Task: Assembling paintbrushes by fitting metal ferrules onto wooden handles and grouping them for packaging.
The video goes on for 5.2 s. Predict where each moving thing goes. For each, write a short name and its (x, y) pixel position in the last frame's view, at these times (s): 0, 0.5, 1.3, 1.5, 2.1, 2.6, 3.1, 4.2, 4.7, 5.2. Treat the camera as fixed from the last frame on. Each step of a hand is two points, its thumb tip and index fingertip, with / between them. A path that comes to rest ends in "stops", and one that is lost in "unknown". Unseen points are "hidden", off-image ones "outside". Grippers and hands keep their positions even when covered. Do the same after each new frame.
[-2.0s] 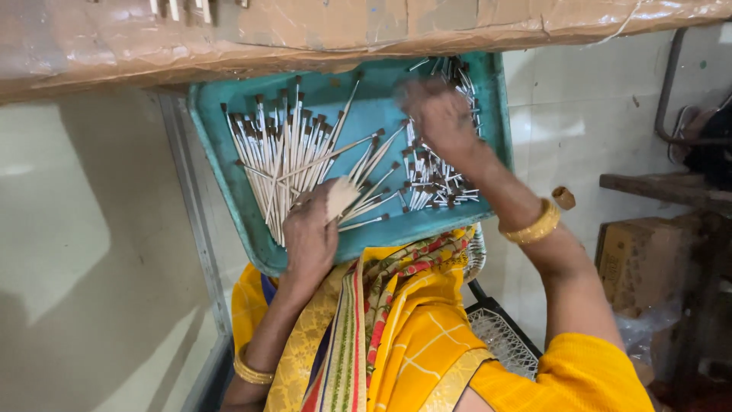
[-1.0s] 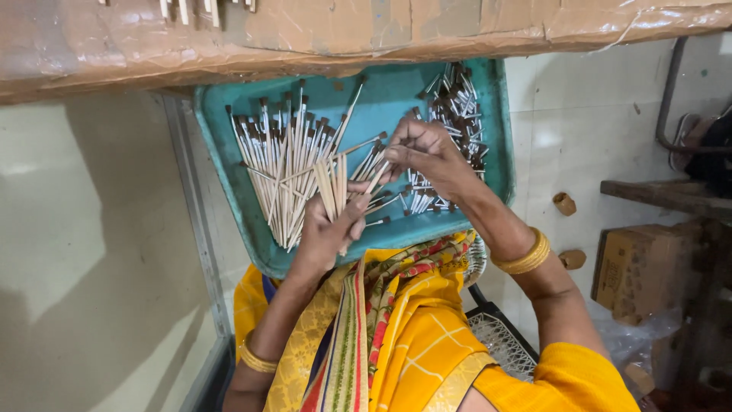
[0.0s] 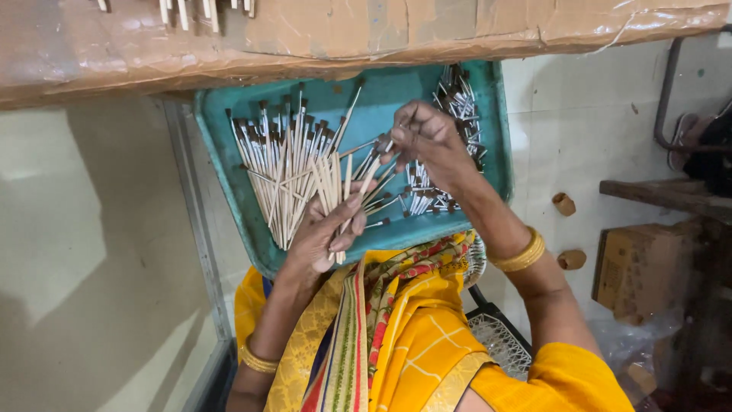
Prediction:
bundle of wooden handles: (332, 192) (346, 204) (334, 203) (318, 193) (338, 187) (358, 197) (322, 188) (343, 190) (332, 185) (335, 182)
metal ferrule with bristles: (389, 145) (386, 163) hidden hidden hidden hidden hidden hidden hidden hidden
metal ferrule with bristles: hidden hidden hidden hidden (401, 143) (390, 159) hidden hidden hidden hidden
metal ferrule with bristles: hidden hidden hidden hidden hidden hidden hidden hidden (398, 69) (400, 140)
left hand: (356, 199)/(366, 184) (364, 203)/(368, 188) (332, 208)/(335, 186) (329, 209)/(334, 197) (360, 193)/(372, 179) (365, 199)/(368, 182) (331, 205)/(337, 196) (341, 202)/(342, 179) (347, 196)/(351, 174) (359, 193)/(371, 178)
right hand: (395, 131)/(396, 128) (389, 151)/(395, 150) (436, 101)/(449, 87) (426, 101)/(434, 86) (414, 125)/(410, 123) (393, 145)/(394, 150) (414, 111)/(421, 81) (390, 106)/(397, 113) (415, 87)/(412, 80) (407, 125)/(407, 127)

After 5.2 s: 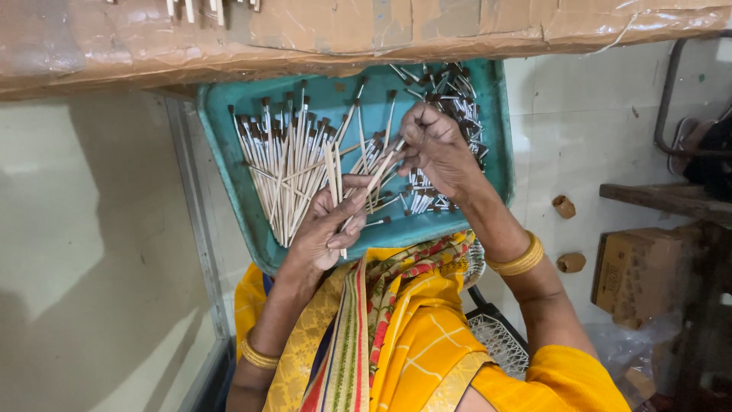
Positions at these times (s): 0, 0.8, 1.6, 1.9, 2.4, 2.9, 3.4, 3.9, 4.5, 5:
bundle of wooden handles: (335, 187) (323, 192) (349, 194) (319, 193) (343, 197) (357, 193) (331, 202) (352, 201) hidden hidden
metal ferrule with bristles: hidden hidden hidden hidden (401, 124) (386, 159) hidden hidden hidden hidden
left hand: (359, 197)/(371, 182) (332, 209)/(337, 196) (361, 202)/(365, 189) (331, 204)/(338, 189) (348, 201)/(359, 183) (361, 201)/(367, 186) (327, 205)/(332, 189) (345, 209)/(352, 197) (251, 209)/(243, 183) (296, 172)/(267, 131)
right hand: (407, 129)/(407, 131) (393, 92)/(394, 87) (385, 147)/(386, 152) (412, 93)/(420, 67) (406, 103)/(403, 99) (389, 144)/(390, 149) (394, 99)/(398, 76) (380, 151)/(382, 154) (400, 185)/(404, 166) (319, 206)/(309, 190)

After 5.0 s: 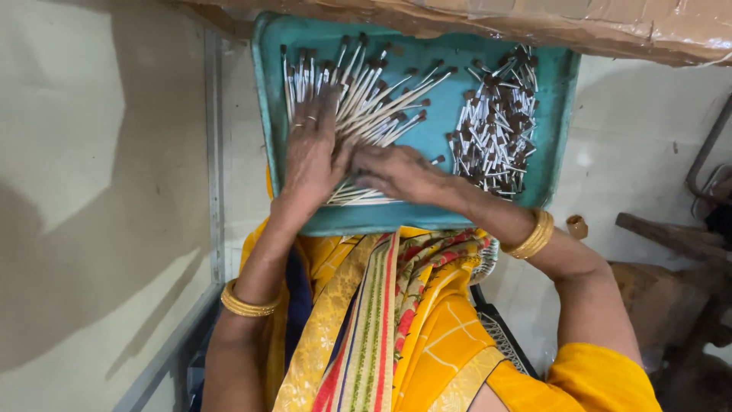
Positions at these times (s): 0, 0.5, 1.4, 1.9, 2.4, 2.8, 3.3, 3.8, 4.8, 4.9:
bunch of assembled paintbrushes: (349, 126) (367, 137) (370, 142) (436, 164) (505, 101) outside outside outside outside outside
left hand: (349, 136)/(331, 87) (376, 144)/(331, 63) (371, 171)/(359, 110) (450, 180)/(433, 118) (499, 128)/(531, 71) unknown
right hand: (365, 176)/(358, 158) (404, 191)/(393, 152) (382, 134)/(381, 110) (411, 206)/(430, 134) (425, 181)/(465, 122) (417, 195)/(423, 166) (422, 216)/(422, 190) (431, 215)/(427, 190) outside outside

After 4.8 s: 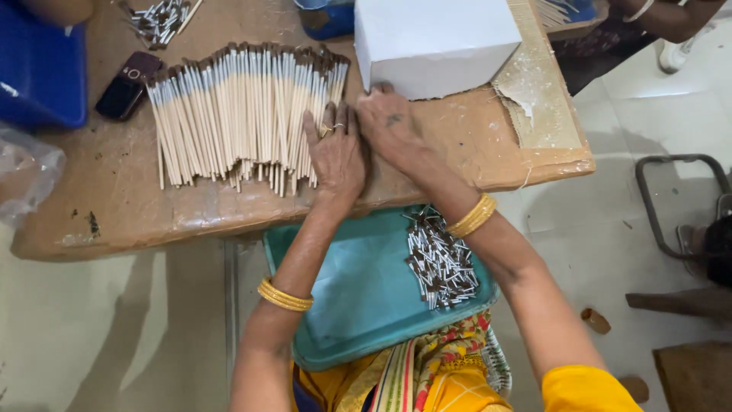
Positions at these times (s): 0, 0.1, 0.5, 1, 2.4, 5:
single paintbrush: (388, 113) (382, 115) (362, 120) (360, 135) (359, 208) (338, 169)
left hand: (357, 139)/(350, 110) (352, 140)/(345, 108) (354, 137)/(342, 107) (353, 132)/(353, 115) (348, 161)/(366, 158) (250, 151)/(226, 135)
right hand: (357, 107)/(366, 107) (366, 106)/(367, 107) (407, 155)/(406, 140) (389, 193)/(388, 175) (379, 249)/(374, 250) unknown

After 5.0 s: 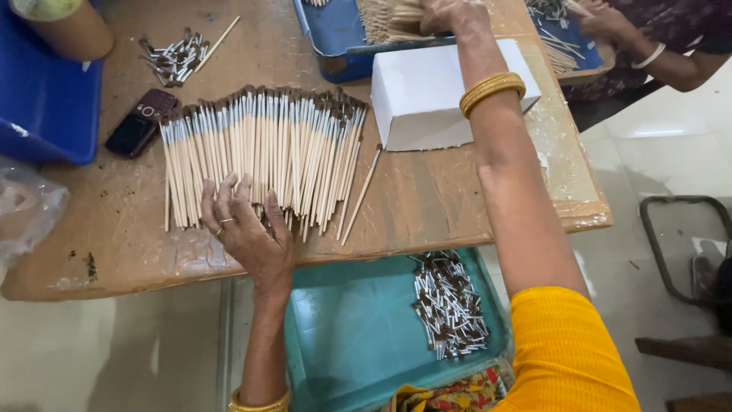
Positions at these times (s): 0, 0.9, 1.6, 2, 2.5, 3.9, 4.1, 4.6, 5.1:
thick bundle of wooden handles: hidden (477, 84) (452, 187) (441, 202) (414, 235) (526, 197) (525, 196) (543, 109) (478, 89)
white cardboard box: (440, 97) (440, 97) (440, 97) (440, 97) (440, 97) (449, 130) (440, 126) (365, 82) (384, 81)
left hand: (269, 191)/(246, 177) (289, 207)/(277, 193) (462, 229)/(440, 161) (488, 243)/(463, 178) (427, 215)/(417, 178) (443, 163)/(399, 106) (433, 151)/(391, 103) (333, 104)/(327, 88) (343, 95)/(344, 84)

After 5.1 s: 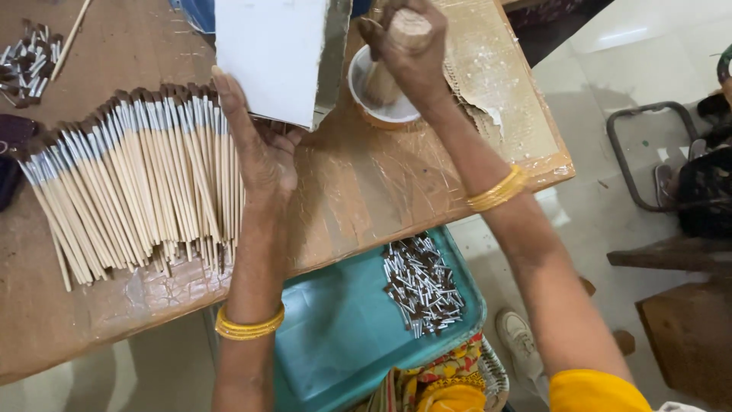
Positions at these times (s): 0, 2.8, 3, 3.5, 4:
thick bundle of wooden handles: (397, 55) hidden (572, 137) (533, 97) (570, 214)
white cardboard box: (280, 57) (373, 93) (377, 93) (374, 99) (358, 133)
left hand: (215, 102)/(230, 70) (363, 147)/(313, 76) (367, 148)/(314, 78) (360, 150)/(306, 80) (355, 192)/(288, 127)

